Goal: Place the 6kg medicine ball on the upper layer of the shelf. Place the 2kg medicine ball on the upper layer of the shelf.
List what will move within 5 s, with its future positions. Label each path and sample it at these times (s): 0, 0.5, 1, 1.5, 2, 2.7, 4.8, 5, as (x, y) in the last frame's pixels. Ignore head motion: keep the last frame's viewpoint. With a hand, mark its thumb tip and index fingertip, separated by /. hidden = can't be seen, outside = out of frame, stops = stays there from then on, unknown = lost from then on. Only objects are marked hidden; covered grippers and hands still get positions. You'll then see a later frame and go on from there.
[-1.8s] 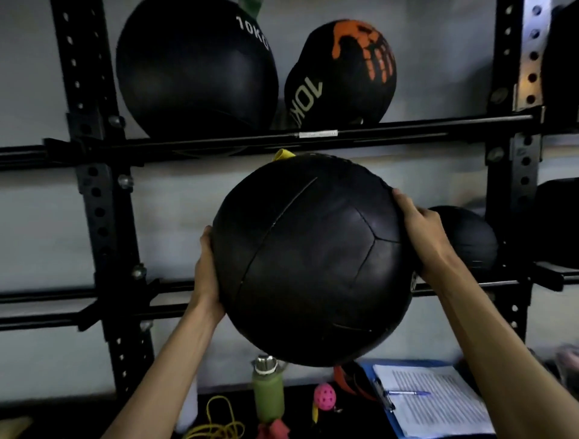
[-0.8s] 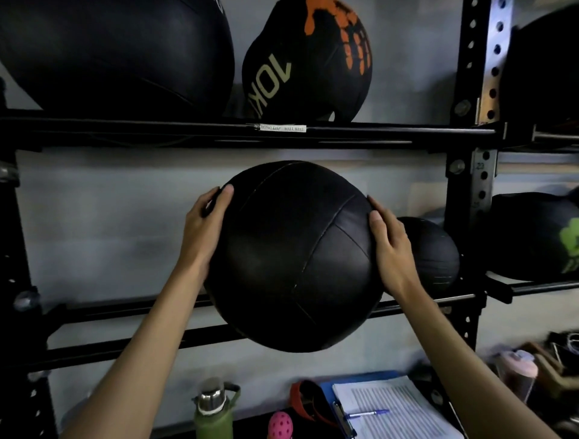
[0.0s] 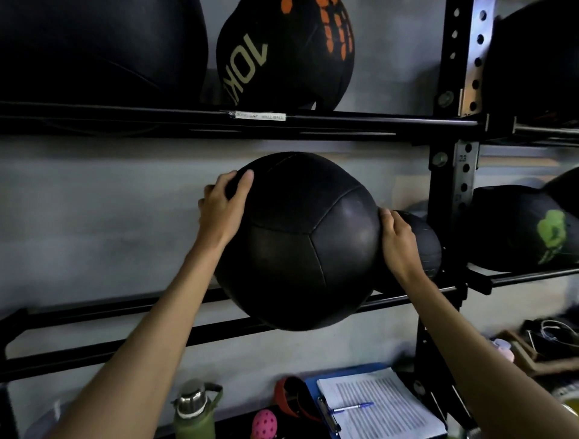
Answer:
large black wall ball with yellow tag: (298, 241) (296, 240) (288, 233) stops
left hand: (248, 173)/(242, 173) (238, 174)/(244, 190) (222, 265)/(212, 250) outside outside outside outside outside
right hand: (386, 210)/(369, 215) (380, 216)/(364, 218) (357, 279)/(361, 250) outside outside outside outside outside

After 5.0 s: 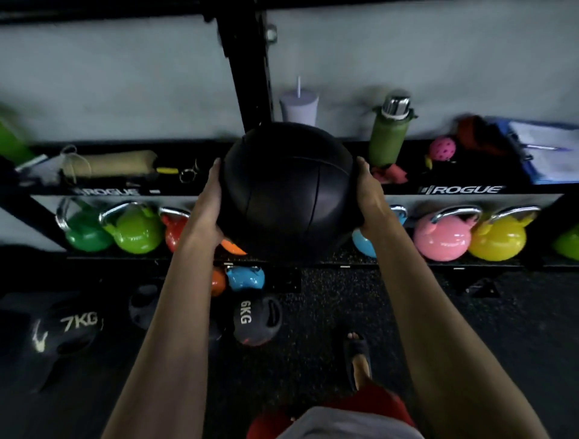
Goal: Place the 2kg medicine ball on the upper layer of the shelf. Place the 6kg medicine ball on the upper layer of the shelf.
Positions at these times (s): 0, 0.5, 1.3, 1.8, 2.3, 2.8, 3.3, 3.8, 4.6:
small black 2kg medicine ball: (289, 192) (311, 36) outside outside outside outside stops
left hand: (222, 156)/(252, 176) outside outside outside outside (244, 86)/(244, 87) (199, 257)/(199, 257) (219, 305)/(217, 306) (228, 312)/(225, 307)
right hand: (354, 153)/(339, 172) outside outside outside outside (323, 47)/(322, 37) (232, 252)/(232, 252) (250, 300)/(250, 305) (274, 322)/(279, 323)

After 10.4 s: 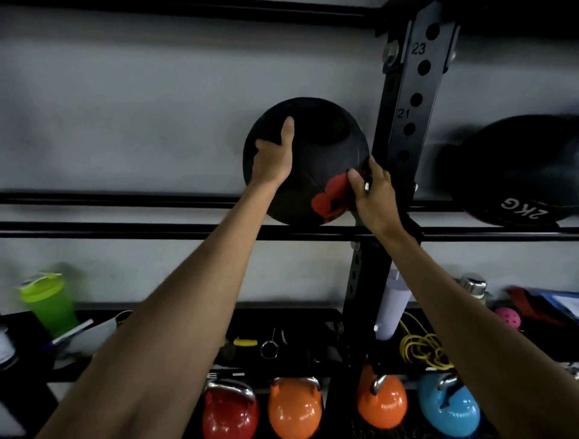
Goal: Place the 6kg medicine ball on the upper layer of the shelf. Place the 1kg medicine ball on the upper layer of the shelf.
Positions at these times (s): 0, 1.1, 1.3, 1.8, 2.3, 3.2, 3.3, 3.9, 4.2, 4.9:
6kg handled medicine ball with red handprint: (307, 162) hidden hidden hidden hidden hidden hidden hidden hidden (294, 176)
black medicine ball with worn white seams: outside outside outside outside outside outside outside outside outside (39, 322)
left hand: (291, 115)/(269, 137) outside outside outside outside outside outside unknown
right hand: (348, 172)/(364, 158) outside outside outside outside outside outside unknown

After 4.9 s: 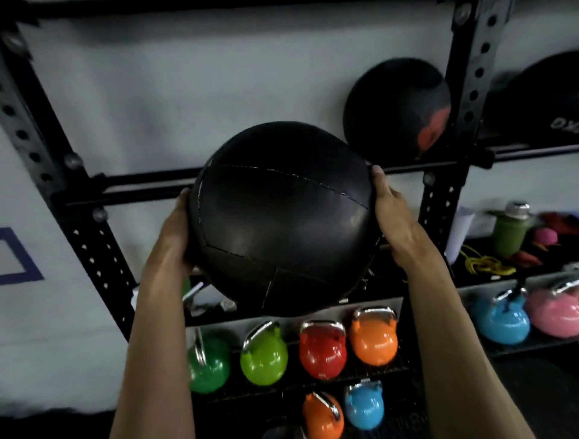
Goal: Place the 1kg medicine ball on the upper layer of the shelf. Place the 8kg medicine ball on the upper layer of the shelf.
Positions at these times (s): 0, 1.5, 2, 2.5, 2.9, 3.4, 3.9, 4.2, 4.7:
black medicine ball with worn white seams: (285, 218) (287, 107) (284, 106) (269, 106) stops
8kg handled medicine ball with gray handprint: (285, 433) (285, 433) (285, 433) (285, 433) (285, 433) (285, 433) outside outside outside
left hand: (194, 182)/(219, 197) (240, 75)/(233, 76) (247, 141)/(237, 130) (249, 318)/(252, 314) (254, 408)/(254, 414) outside outside outside outside
right hand: (374, 156)/(356, 173) (333, 87)/(342, 74) (331, 141)/(337, 127) (282, 307)/(281, 313) (283, 390)/(280, 398) outside outside outside outside

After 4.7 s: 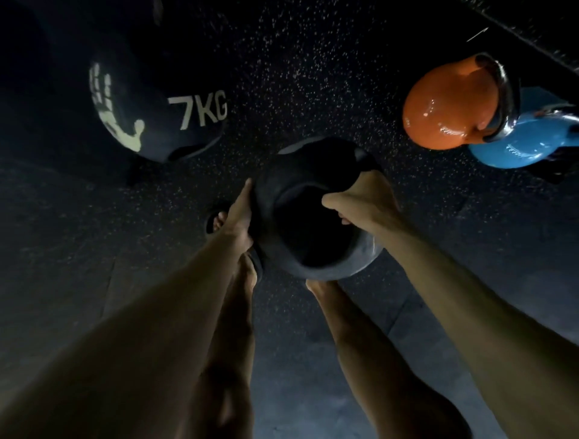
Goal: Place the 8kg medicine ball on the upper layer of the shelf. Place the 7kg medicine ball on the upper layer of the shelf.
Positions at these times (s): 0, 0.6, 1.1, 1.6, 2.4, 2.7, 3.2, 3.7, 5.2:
8kg handled medicine ball with gray handprint: (318, 208) (303, 345) hidden hidden hidden hidden hidden hidden hidden
left hand: (254, 177)/(262, 191) (184, 270)/(224, 289) unknown
right hand: (322, 201)/(332, 202) (377, 404)/(408, 435) unknown

